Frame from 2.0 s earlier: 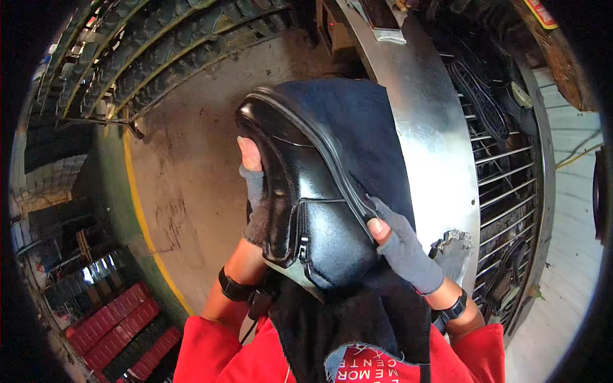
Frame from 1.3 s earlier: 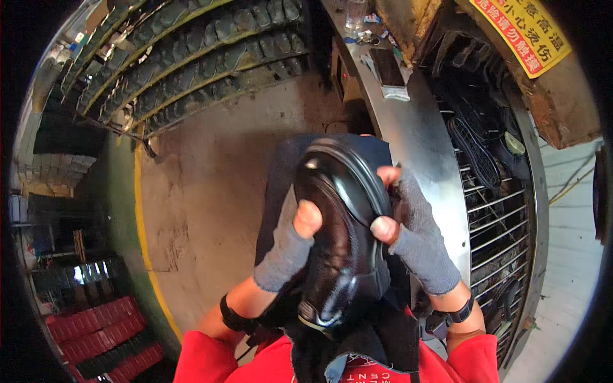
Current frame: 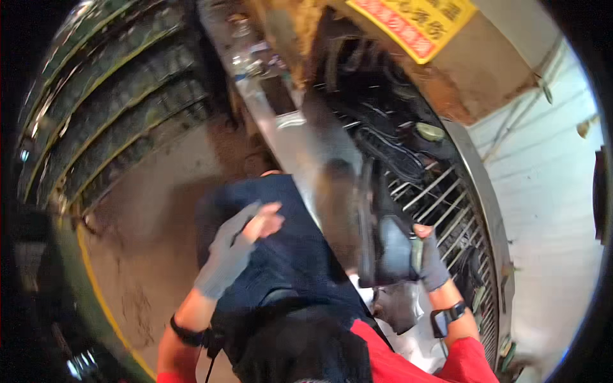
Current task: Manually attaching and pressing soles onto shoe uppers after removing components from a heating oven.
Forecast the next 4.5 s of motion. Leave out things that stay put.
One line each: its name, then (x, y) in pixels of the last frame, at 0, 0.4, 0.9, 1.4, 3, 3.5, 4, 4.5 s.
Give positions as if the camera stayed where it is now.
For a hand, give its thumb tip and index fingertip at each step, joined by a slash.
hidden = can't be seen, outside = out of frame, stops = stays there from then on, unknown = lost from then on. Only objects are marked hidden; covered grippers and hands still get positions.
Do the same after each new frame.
black rubber sole: (391, 153) (391, 153) (391, 153) (391, 153) (387, 155) (387, 156) (279, 214) (276, 240)
black leather shoe upper on last: (429, 141) (429, 141) (429, 141) (429, 141) (429, 141) (429, 141) (429, 141) (434, 186)
right hand: (417, 224)/(389, 222) (461, 252)/(473, 235) (370, 243)/(365, 221) (370, 244)/(365, 222) (386, 174)/(399, 147) (388, 175)/(402, 146) (378, 169)/(375, 131) (443, 200)/(437, 186)

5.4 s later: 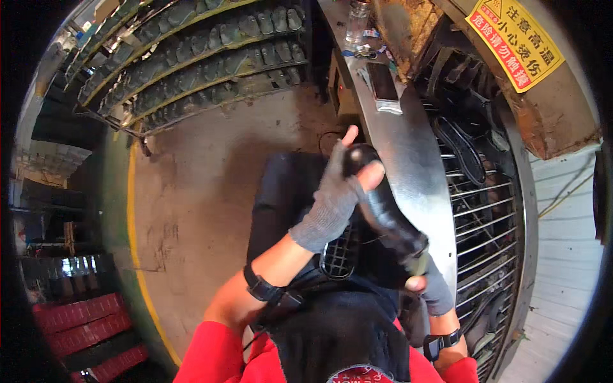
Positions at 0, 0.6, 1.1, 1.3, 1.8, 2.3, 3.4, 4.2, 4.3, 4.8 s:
black rubber sole: (340, 244) (340, 244) (340, 244) (341, 218) (342, 212) (341, 156) (310, 167) (365, 188) (355, 178) (374, 175)
black leather shoe upper on last: (385, 211) (434, 240) (434, 248) (416, 212) (427, 226) (354, 229) (301, 230) (346, 253) (351, 253) (371, 247)
left hand: (366, 166)/(354, 137) (383, 206)/(392, 199) (384, 184)/(377, 164) (344, 172)/(332, 159) (315, 137)/(353, 139) (316, 129)/(358, 125) (273, 221)/(279, 140) (334, 232)/(353, 170) (353, 236)/(367, 165) (373, 237)/(384, 168)
right hand: (420, 282)/(406, 232) (434, 234)/(405, 252) (437, 233)/(405, 241) (448, 202)/(413, 198) (453, 215)/(426, 210) (389, 221)/(351, 220) (340, 232)/(341, 252) (391, 179)/(370, 187) (382, 186)/(363, 184) (418, 231)/(426, 121)

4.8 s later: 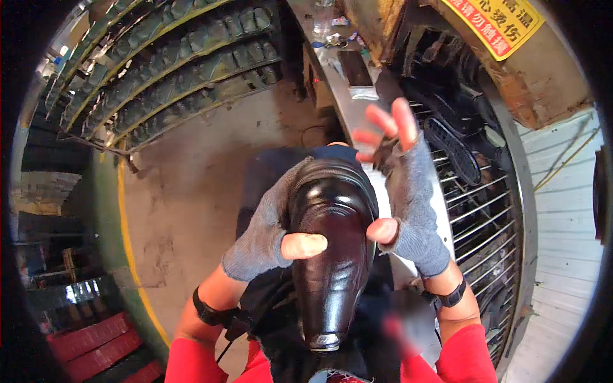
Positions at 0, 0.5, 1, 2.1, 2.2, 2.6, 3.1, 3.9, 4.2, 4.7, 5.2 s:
black rubber sole: (340, 170) (293, 172) (345, 209) (314, 218) (317, 224) (339, 263) (327, 217) (391, 251) (315, 195) (331, 218) (313, 187)
black leather shoe upper on last: (330, 257) (327, 228) (380, 241) (306, 156) (310, 167) (311, 185) (307, 164) (333, 228) (313, 255) (300, 254) (300, 257)
left hand: (332, 245)/(345, 162) (335, 213)/(292, 139) (351, 251)/(311, 191) (310, 192)/(297, 155) (316, 208)/(299, 166) (317, 257)/(316, 216) (309, 197)/(300, 167) (302, 248)/(296, 205) (286, 277)/(292, 272) (258, 202)/(298, 200) (264, 257)/(294, 206)
right hand: (382, 235)/(388, 102) (373, 288)/(365, 172) (415, 246)/(385, 229) (324, 174)/(323, 159) (330, 189)/(327, 171) (346, 260)/(348, 226) (323, 200)/(333, 176) (450, 217)/(373, 179) (412, 243)/(358, 215) (345, 268)/(345, 250) (301, 273)/(335, 160)

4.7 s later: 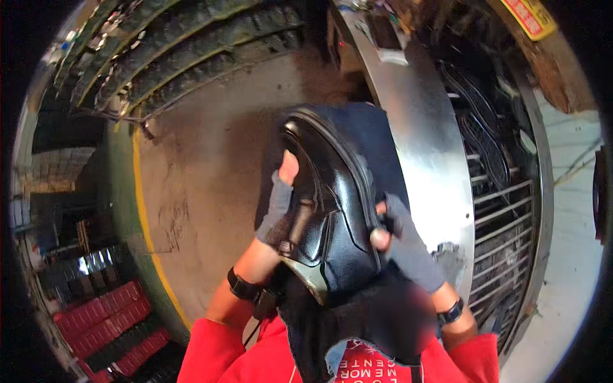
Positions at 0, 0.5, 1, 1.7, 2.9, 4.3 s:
black rubber sole: (358, 177) (342, 138) (333, 135) (342, 239) hidden hidden
black leather shoe upper on last: (326, 211) (331, 207) (316, 205) (375, 218) hidden hidden
black rubber sole: (485, 151) (485, 151) (485, 151) (485, 151) (447, 153) (353, 173)
black leather shoe upper on last: (523, 149) (523, 149) (523, 149) (523, 149) (523, 149) (492, 202)
left hand: (285, 154)/(326, 156) (294, 204)/(322, 159) (281, 170)/(296, 149) (372, 162)/(343, 102) (347, 154)/(358, 157) (318, 153)/(323, 135)
right hand: (372, 228)/(371, 210) (332, 223)/(372, 107) (332, 214)/(359, 135) (410, 208)/(381, 199) (452, 175)/(458, 141) (509, 225)/(496, 208)

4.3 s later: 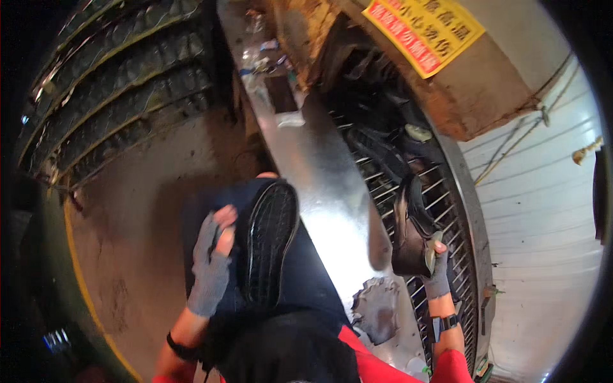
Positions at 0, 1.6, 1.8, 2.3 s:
black rubber sole: (270, 241) (246, 246) (241, 249) (235, 186)
black leather shoe upper on last: (414, 230) (352, 239) (339, 241) (283, 251)
left hand: (234, 230)/(238, 208) (222, 183)/(255, 177) (201, 180)/(246, 171) (211, 171)/(264, 156)
right hand: (437, 243)/(420, 231) (379, 227)/(335, 235) (373, 223)/(325, 229) (316, 233)/(281, 241)

